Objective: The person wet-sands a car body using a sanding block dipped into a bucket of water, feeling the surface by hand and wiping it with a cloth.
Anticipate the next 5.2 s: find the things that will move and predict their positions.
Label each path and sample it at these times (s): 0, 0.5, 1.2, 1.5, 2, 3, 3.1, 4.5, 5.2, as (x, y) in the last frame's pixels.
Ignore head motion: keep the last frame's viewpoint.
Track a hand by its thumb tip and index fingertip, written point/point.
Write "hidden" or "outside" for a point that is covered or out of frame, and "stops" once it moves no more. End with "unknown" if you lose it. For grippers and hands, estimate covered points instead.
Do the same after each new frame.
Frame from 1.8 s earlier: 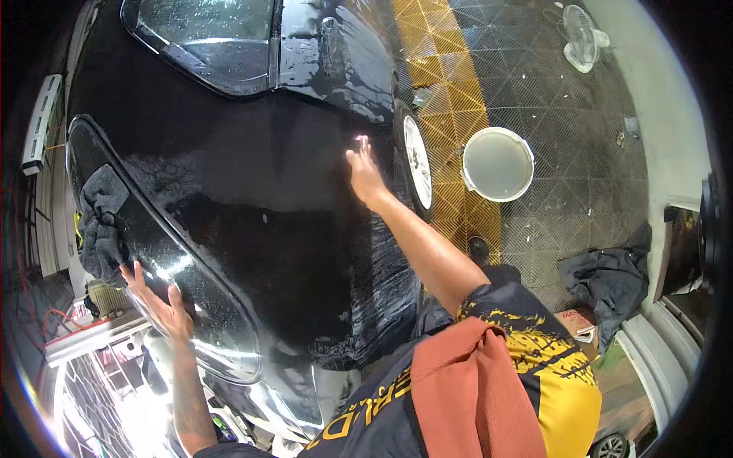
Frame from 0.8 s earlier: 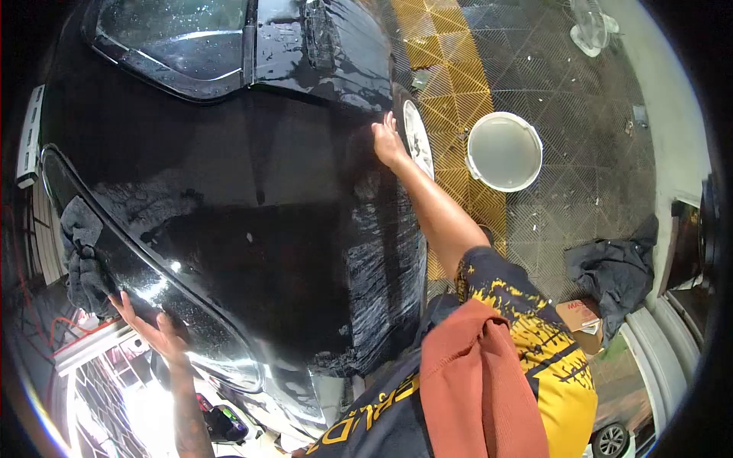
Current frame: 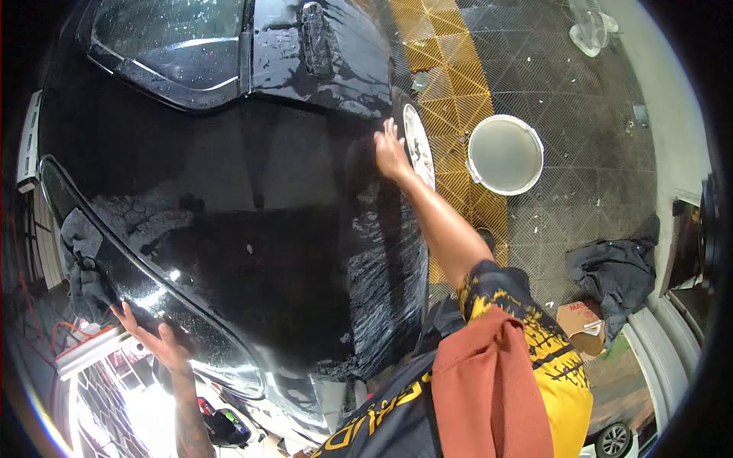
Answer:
right hand: (374, 138)/(384, 124) (355, 145)/(356, 140) (349, 150)/(350, 145) (339, 147)/(342, 142) (326, 149)/(330, 139) (327, 152)/(330, 142) (329, 155)/(331, 147) (365, 149)/(366, 145) (369, 142)/(374, 134)

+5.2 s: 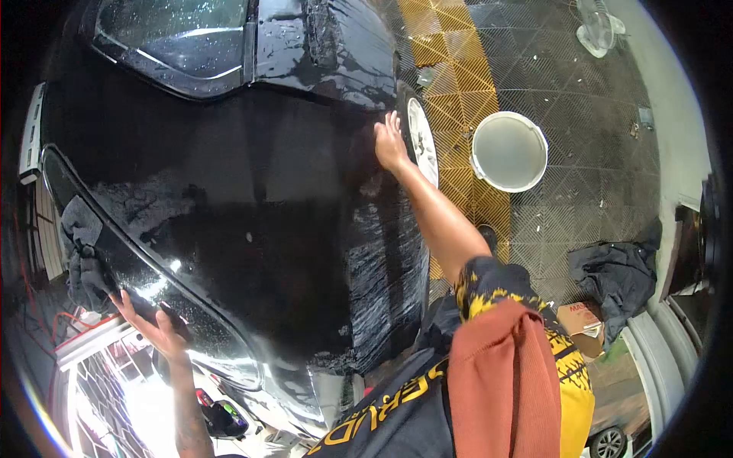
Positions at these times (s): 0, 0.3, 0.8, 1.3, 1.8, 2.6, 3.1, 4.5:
right hand: (373, 134)/(378, 126) (361, 133)/(366, 122) (357, 137)/(357, 130) (366, 145)/(370, 126) (370, 144)/(381, 127) (394, 132)/(397, 122) (408, 182)/(402, 159) (350, 145)/(350, 133)

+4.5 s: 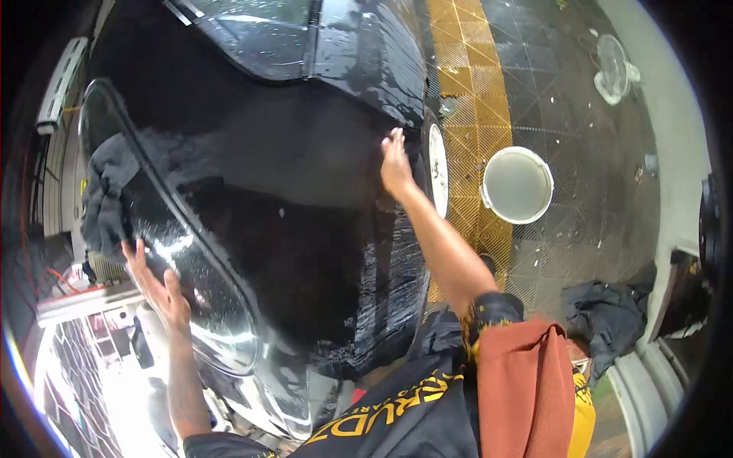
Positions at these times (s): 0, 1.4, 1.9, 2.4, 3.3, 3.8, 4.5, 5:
sanding block wrapped in dark sandpaper: hidden (352, 202) (351, 229) (351, 254) (360, 298) (360, 433) (350, 451) (344, 453)
left hand: (167, 272)/(138, 242) (163, 274)/(131, 253) (152, 284)/(116, 271) (167, 287)/(128, 264) (165, 276)/(132, 259) (359, 437)/(342, 436) (356, 457)/(345, 451) outside/(341, 453)
right hand: (381, 153)/(381, 142) (342, 198)/(346, 162) (332, 169)/(342, 134) (336, 243)/(339, 207) (368, 306)/(353, 273) (369, 446)/(354, 405) outside/(332, 434) outside/(333, 434)

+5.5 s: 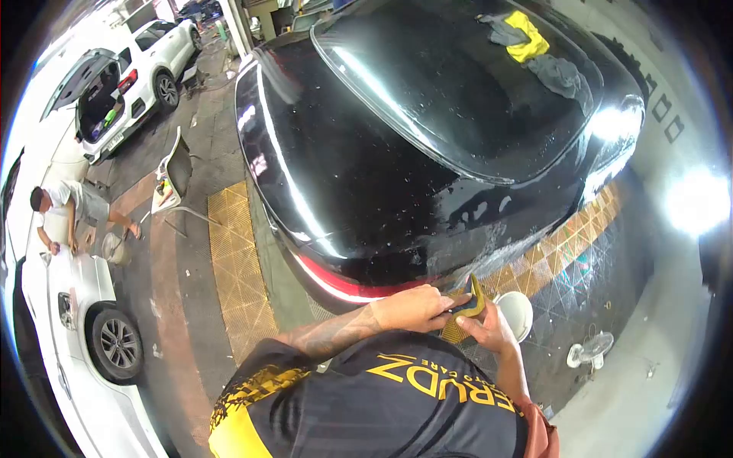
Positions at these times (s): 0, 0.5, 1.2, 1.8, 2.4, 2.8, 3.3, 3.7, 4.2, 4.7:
sanding block wrapped in dark sandpaper: (468, 300) (464, 292) (488, 280) (485, 274) (474, 284) (472, 289) (539, 266) hidden hidden hidden
left hand: (446, 320)/(470, 295) (443, 305)/(463, 280) (463, 289)/(472, 257) (461, 264)/(449, 251) (459, 273)/(447, 274) (465, 273)/(462, 268) (503, 209)/(505, 180) (556, 146)/(568, 126) stops
right hand: (459, 321)/(461, 300) (469, 297)/(477, 268) (490, 291)/(488, 272) (493, 282)/(488, 274) (490, 289)/(487, 275) (479, 298)/(488, 287) (537, 268)/(545, 251) (509, 222)/(530, 217) (528, 230)/(543, 223) (510, 239)/(526, 231)

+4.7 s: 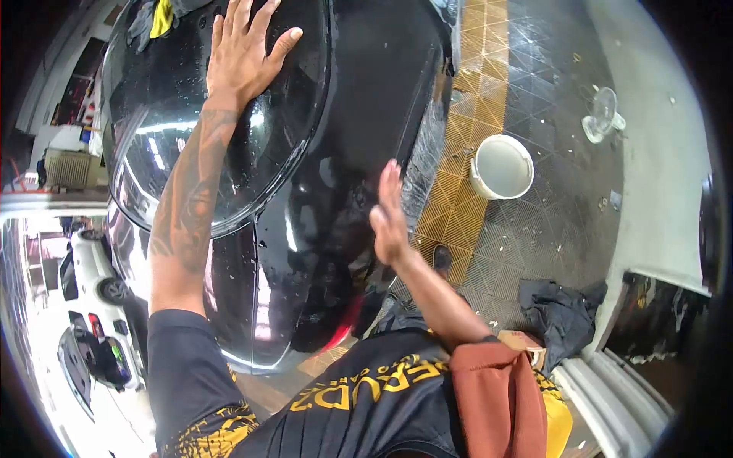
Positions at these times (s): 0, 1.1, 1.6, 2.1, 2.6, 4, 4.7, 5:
sanding block wrapped in dark sandpaper: hidden hidden hidden hidden (460, 162) (558, 245) (542, 345) (522, 336)
large dark gray cloth: (192, 6) (192, 6) (192, 6) (192, 6) (192, 6) (384, 229) (513, 167) (502, 165)
left hand: (297, 31)/outside (272, 51)/(276, 5) (270, 49)/(274, 5) (273, 46)/(274, 4) (258, 48)/outside (388, 248)/(402, 233) (511, 171)/(511, 168) (504, 182)/(500, 180)
right hand: (384, 186)/(396, 150) (398, 146)/(403, 112) (405, 105)/(413, 80) (405, 102)/(415, 78) (479, 168)/(472, 149) (563, 250)/(560, 235) (551, 340)/(547, 337) (531, 336)/(525, 333)

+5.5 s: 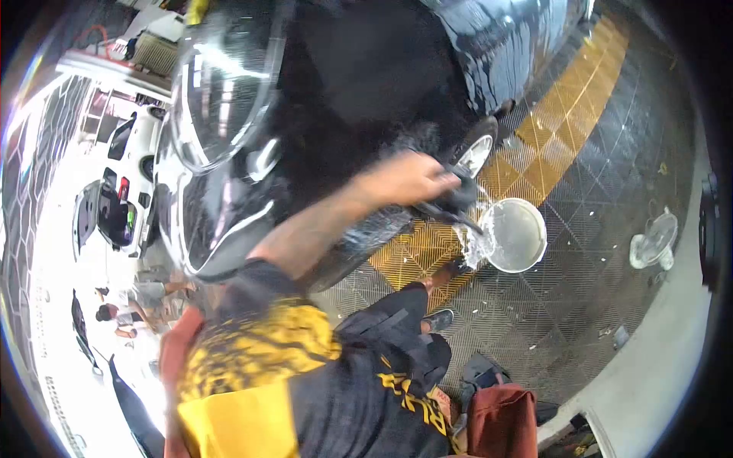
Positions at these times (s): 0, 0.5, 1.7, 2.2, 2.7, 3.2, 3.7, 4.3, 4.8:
sanding block wrapped in dark sandpaper: (459, 378) (505, 349) (508, 250) (494, 232) hidden hidden hidden hidden hidden
large dark gray cloth: (442, 192) (235, 90) (411, 105) (420, 164) (203, 87) (202, 91) (189, 98) (209, 60) (210, 49)
left hand: (455, 184)/(436, 181) (337, 89)/(287, 49) (414, 126)/(437, 127) (402, 179)/(405, 175) (197, 85)/(191, 58) (212, 76)/(205, 48) (208, 79)/(202, 51) (204, 68)/(208, 37) (207, 65)/(211, 34)
right hand: (501, 384)/(498, 380) (511, 355)/(516, 342) (501, 251)/(512, 243) (501, 231)/(497, 225) (295, 144)/(314, 111) (304, 158)/(323, 131) (348, 123)/(371, 104) (357, 113)/(381, 93) (375, 74)/(404, 55)

